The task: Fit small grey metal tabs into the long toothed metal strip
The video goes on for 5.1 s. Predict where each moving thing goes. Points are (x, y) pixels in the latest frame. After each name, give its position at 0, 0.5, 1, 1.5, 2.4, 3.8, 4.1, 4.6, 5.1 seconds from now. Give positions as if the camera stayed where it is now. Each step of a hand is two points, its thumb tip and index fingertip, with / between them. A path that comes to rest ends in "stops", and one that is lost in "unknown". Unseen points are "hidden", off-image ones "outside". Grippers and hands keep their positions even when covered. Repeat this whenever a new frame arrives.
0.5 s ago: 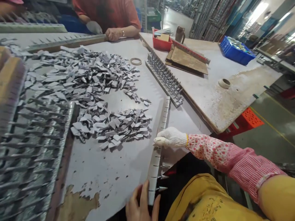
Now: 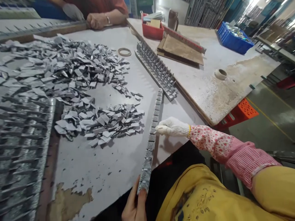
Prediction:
long slotted metal strip: (152, 138) (151, 139) (149, 132) (149, 135) (150, 136) (150, 136) (150, 136) (148, 131) (148, 133)
small grey metal tab: (155, 131) (150, 139) (148, 142) (150, 139) hidden hidden hidden hidden hidden
small grey metal tab: hidden hidden hidden hidden (115, 144) (150, 161) (152, 159) (149, 132) (148, 134)
left hand: (142, 187)/(139, 179) (147, 185)/(132, 181) (150, 173)/(141, 163) (147, 180)/(137, 163) (108, 142)/(110, 144) (151, 164)/(151, 180) (152, 163)/(155, 167) (155, 162)/(148, 145) (154, 161)/(148, 146)
right hand: (156, 131)/(160, 135) (147, 136)/(159, 135) (142, 139)/(155, 138) (146, 139)/(160, 136) (142, 133)/(143, 132) (151, 158)/(157, 163) (151, 149)/(157, 155) (145, 128)/(157, 129) (144, 131)/(153, 130)

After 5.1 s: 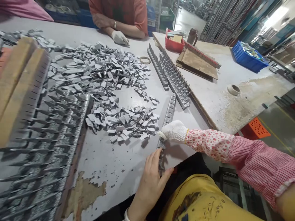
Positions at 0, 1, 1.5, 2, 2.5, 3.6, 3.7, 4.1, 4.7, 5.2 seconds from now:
long slotted metal strip: (164, 136) (171, 140) (172, 132) (166, 128) (162, 125) (184, 136) (184, 136) (184, 136) (184, 136) (170, 129)
small grey metal tab: hidden (172, 178) (172, 125) (165, 128) (165, 129) hidden hidden hidden hidden hidden
small grey metal tab: hidden hidden hidden hidden hidden (136, 133) (147, 134) (166, 150) (171, 159) (168, 121)
left hand: (168, 165)/(162, 149) (171, 177)/(165, 191) (168, 156)/(163, 145) (169, 160)/(164, 142) (168, 162)/(164, 141) (142, 130)/(140, 130) (147, 132)/(143, 132) (163, 153)/(162, 158) (171, 159)/(166, 176) (168, 158)/(163, 142)
right hand: (159, 134)/(166, 135) (169, 160)/(171, 169) (172, 128)/(174, 136) (163, 126)/(172, 127) (164, 126)/(173, 128) (172, 132)/(170, 131) (165, 147)/(161, 142) (171, 147)/(168, 144) (170, 154)/(173, 160) (168, 118)/(174, 122)

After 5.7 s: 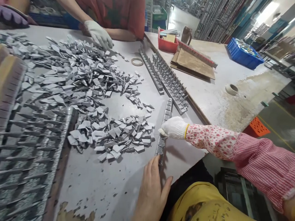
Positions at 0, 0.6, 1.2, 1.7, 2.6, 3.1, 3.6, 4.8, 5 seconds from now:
long slotted metal strip: (162, 140) (171, 162) (171, 162) (171, 162) (168, 148) (164, 143) (168, 157) stops
small grey metal tab: hidden hidden (152, 165) (166, 179) (169, 121) (163, 126) hidden hidden hidden
small grey metal tab: hidden hidden hidden hidden hidden hidden (145, 131) (160, 162) (161, 161)
left hand: (166, 175)/(161, 156) (144, 148)/(144, 146) (154, 164)/(147, 164) (161, 181)/(160, 187) (166, 167)/(161, 154) (164, 168)/(161, 153) (148, 136)/(149, 135) (161, 167)/(159, 160) (161, 166)/(161, 168)
right hand: (160, 130)/(168, 132) (177, 121)/(178, 129) (160, 178)/(155, 165) (169, 174)/(167, 175) (169, 121)/(172, 129) (159, 125)/(167, 123) (162, 121)/(172, 124) (167, 163)/(165, 160) (165, 158)/(165, 159)

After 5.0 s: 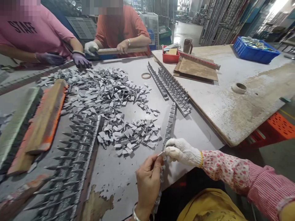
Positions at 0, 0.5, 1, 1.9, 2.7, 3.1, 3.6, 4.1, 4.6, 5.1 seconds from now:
long slotted metal strip: (165, 146) (166, 139) (166, 138) (165, 139) (166, 145) (166, 145) (166, 145) (166, 139) stops
small grey metal tab: (161, 154) (171, 117) (169, 121) (170, 114) hidden hidden hidden hidden hidden hidden
small grey metal tab: hidden hidden hidden hidden (176, 178) (169, 161) (170, 152) (170, 121) (168, 123) (168, 118)
left hand: (161, 157)/(163, 161) (172, 160)/(165, 144) (171, 162)/(165, 143) (169, 159)/(164, 144) (176, 178)/(168, 184) (169, 166)/(167, 179) (169, 158)/(170, 160) (170, 161)/(166, 143) stops
right hand: (164, 151)/(166, 153) (172, 116)/(175, 120) (167, 119)/(174, 119) (170, 114)/(172, 119) (173, 166)/(175, 171) (170, 160)/(173, 164) (172, 146)/(173, 150) (170, 121)/(175, 122) (169, 122)/(174, 121) (165, 118)/(174, 119)

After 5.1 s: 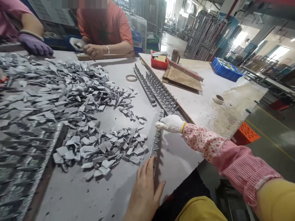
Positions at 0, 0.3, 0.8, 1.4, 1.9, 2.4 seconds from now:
long slotted metal strip: (155, 152) (154, 153) (156, 168) (156, 168) (156, 168) (156, 153)
small grey metal tab: hidden hidden (132, 154) (159, 178) (162, 180) (161, 120)
left hand: (159, 178)/(154, 157) (159, 178)/(154, 158) (135, 161)/(134, 159) (158, 185)/(154, 191) (163, 184)/(153, 207) (160, 177)/(154, 157)
right hand: (154, 128)/(163, 128) (153, 129)/(162, 130) (164, 121)/(166, 128) (160, 178)/(163, 181) (158, 172)/(164, 180) (161, 118)/(165, 123)

